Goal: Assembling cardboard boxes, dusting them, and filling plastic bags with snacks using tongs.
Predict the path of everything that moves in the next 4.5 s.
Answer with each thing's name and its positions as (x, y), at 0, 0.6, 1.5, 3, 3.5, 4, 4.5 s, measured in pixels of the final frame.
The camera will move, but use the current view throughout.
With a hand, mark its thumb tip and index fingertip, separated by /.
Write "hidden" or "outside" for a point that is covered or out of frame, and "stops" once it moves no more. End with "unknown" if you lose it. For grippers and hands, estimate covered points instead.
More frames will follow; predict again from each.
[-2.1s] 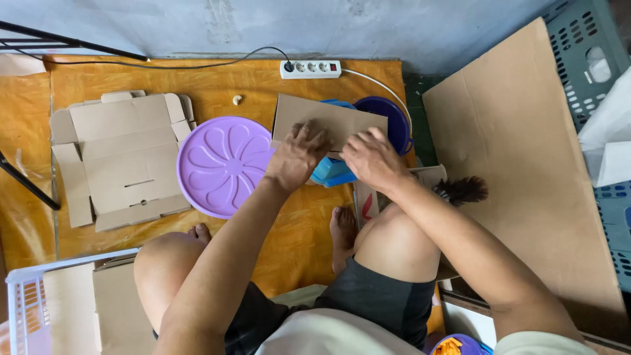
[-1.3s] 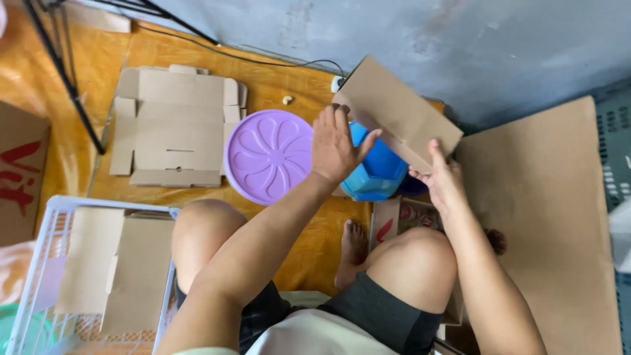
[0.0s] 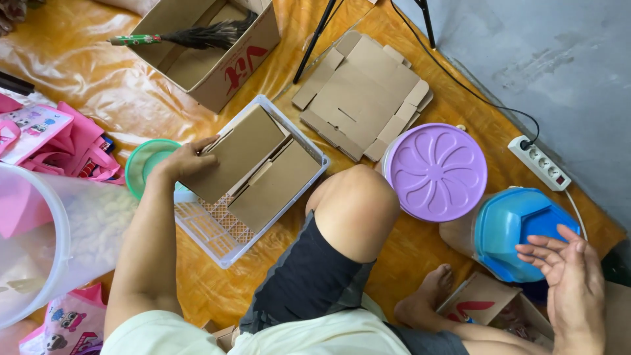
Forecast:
closed brown cardboard box: (235, 154) (249, 151) (238, 149) (302, 138) stops
foldable brown cardboard box blank: (363, 94) (363, 94) (363, 94) (364, 87) (393, 52) (583, 115) outside
left hand: (213, 161)/(218, 138) (229, 158)/(229, 147) (281, 120)/(280, 115) (349, 128)/(352, 127) (393, 58)/(393, 63) (559, 82)/(588, 71) (592, 194)/(617, 189)
right hand: (581, 238)/(560, 224) (532, 231)/(527, 220) (515, 234)/(518, 219) (498, 225)/(499, 209) (514, 221)/(514, 209) outside (520, 347)/(492, 346)

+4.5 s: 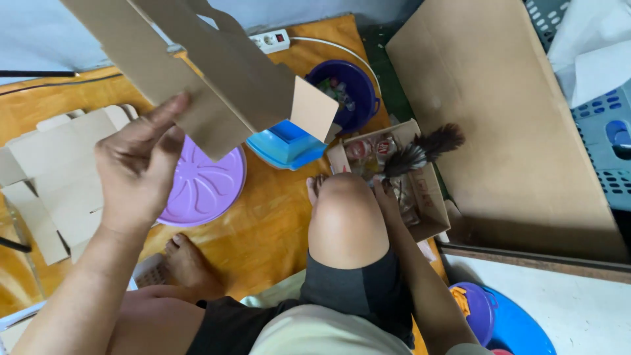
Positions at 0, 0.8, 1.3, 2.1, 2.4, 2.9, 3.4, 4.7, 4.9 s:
foldable brown cardboard box blank: (212, 69) (267, 102) (281, 104) (277, 110) (279, 114) (303, 38) (266, 121) (267, 124) (259, 122)
feather duster with blue handle: (414, 155) (342, 76) (277, 143) (404, 76) (401, 70) outside (262, 149) (420, 156) (420, 155)
left hand: (176, 130)/(182, 103) (225, 147)/(218, 131) (227, 153)/(222, 139) (220, 152)/(208, 119) (223, 142)/(229, 129) (160, 103)/(155, 131) (189, 127)/(189, 120) (186, 115)/(192, 123) (181, 113)/(187, 118)
right hand: (376, 176)/(376, 188) (381, 146)/(392, 140) (353, 174)/(355, 162) (384, 125)/(388, 139) (371, 120)/(377, 127) (585, 40)/(511, 60) (333, 163)/(333, 155) (375, 173)/(379, 182) (371, 173)/(381, 191)

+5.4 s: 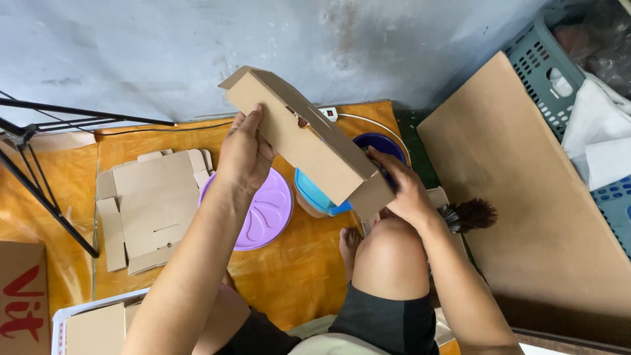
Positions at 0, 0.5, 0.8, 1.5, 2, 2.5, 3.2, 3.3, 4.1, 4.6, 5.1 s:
foldable brown cardboard box blank: (306, 138) (270, 137) (267, 150) (264, 174) (265, 182) (264, 195) (285, 231) (288, 223) (229, 95) (250, 128) (246, 128)
left hand: (254, 111)/(261, 109) (114, 96)/(183, 105) (188, 134)/(179, 106) (173, 136)/(196, 126) (172, 138)/(173, 130) (168, 136)/(179, 131) (253, 185)/(251, 178) (254, 177)/(253, 172) (165, 126)/(198, 129) (171, 129)/(192, 126) (166, 127)/(190, 132)
right hand: (369, 185)/(369, 150) (352, 99)/(356, 103) (344, 72)/(330, 83) (341, 106)/(322, 102) (334, 111)/(324, 101) (317, 110)/(308, 101) (296, 153)/(291, 143) (295, 142)/(289, 129) (299, 128)/(303, 104) (334, 99)/(323, 97) (333, 103)/(329, 109)

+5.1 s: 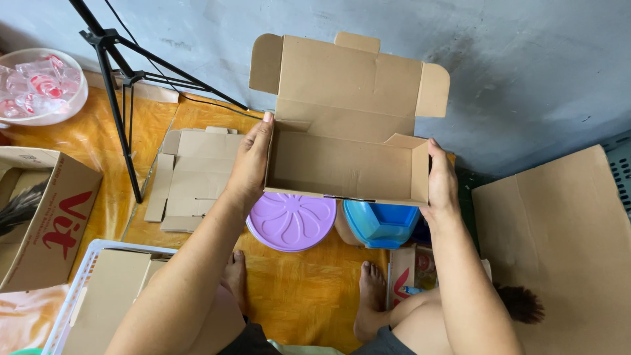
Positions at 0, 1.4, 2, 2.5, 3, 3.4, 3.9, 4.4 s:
foldable brown cardboard box blank: (347, 133) (342, 126) (340, 161) (313, 172) (293, 191) stops
left hand: (274, 107)/(290, 119) (261, 109)/(264, 95) (259, 114)/(273, 119) (265, 146)/(257, 146) (256, 154)/(225, 144) (235, 209)/(235, 176) (214, 281)/(214, 258) (233, 293)/(235, 276)
right hand: (429, 138)/(418, 141) (424, 142)/(420, 133) (426, 140)/(412, 137) (370, 155)/(371, 158) (353, 167)/(359, 175) (475, 177)/(459, 174) (447, 277)/(434, 275) (434, 288)/(430, 290)

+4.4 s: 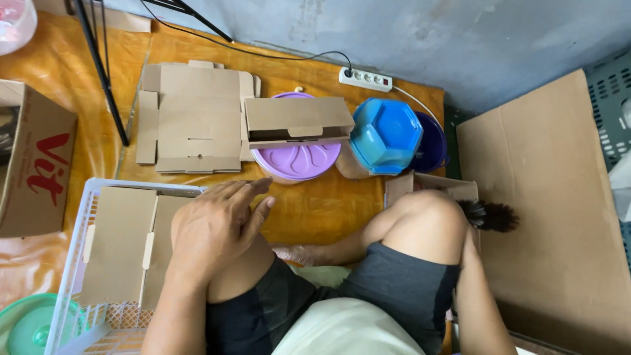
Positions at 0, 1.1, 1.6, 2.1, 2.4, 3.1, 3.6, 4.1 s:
feather duster with blue handle: (478, 214) (481, 215) (487, 211) (466, 203) (465, 199) (462, 200) (456, 202) (456, 202)
left hand: (271, 205)/(268, 192) (282, 210)/(280, 189) (297, 208)/(297, 184) (284, 173)/(280, 154) (268, 153)/(263, 140) (278, 143)/(271, 132) (314, 141)/(301, 121) (263, 141)/(269, 115)
right hand: (433, 209)/(428, 213) (441, 200)/(440, 207) (438, 192)/(434, 197) (412, 193)/(410, 203) (412, 191)/(411, 202) (416, 192)/(413, 209) (418, 230)/(410, 231) (399, 230)/(397, 230)

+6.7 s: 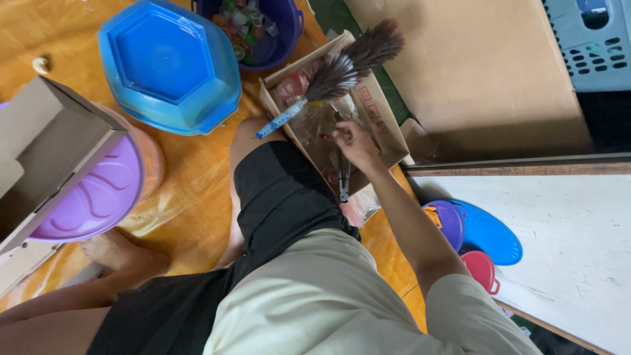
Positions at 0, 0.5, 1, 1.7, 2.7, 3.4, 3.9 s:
clear plastic cup with red label: hidden (318, 122) (333, 130) (196, 186) (159, 186) (135, 182) (151, 163)
right hand: (334, 137)/(339, 128) (308, 130)/(313, 130) (341, 120)/(322, 129) (206, 153)/(199, 169) (170, 178)/(152, 148) (130, 183)/(116, 135) (121, 163)/(133, 130)

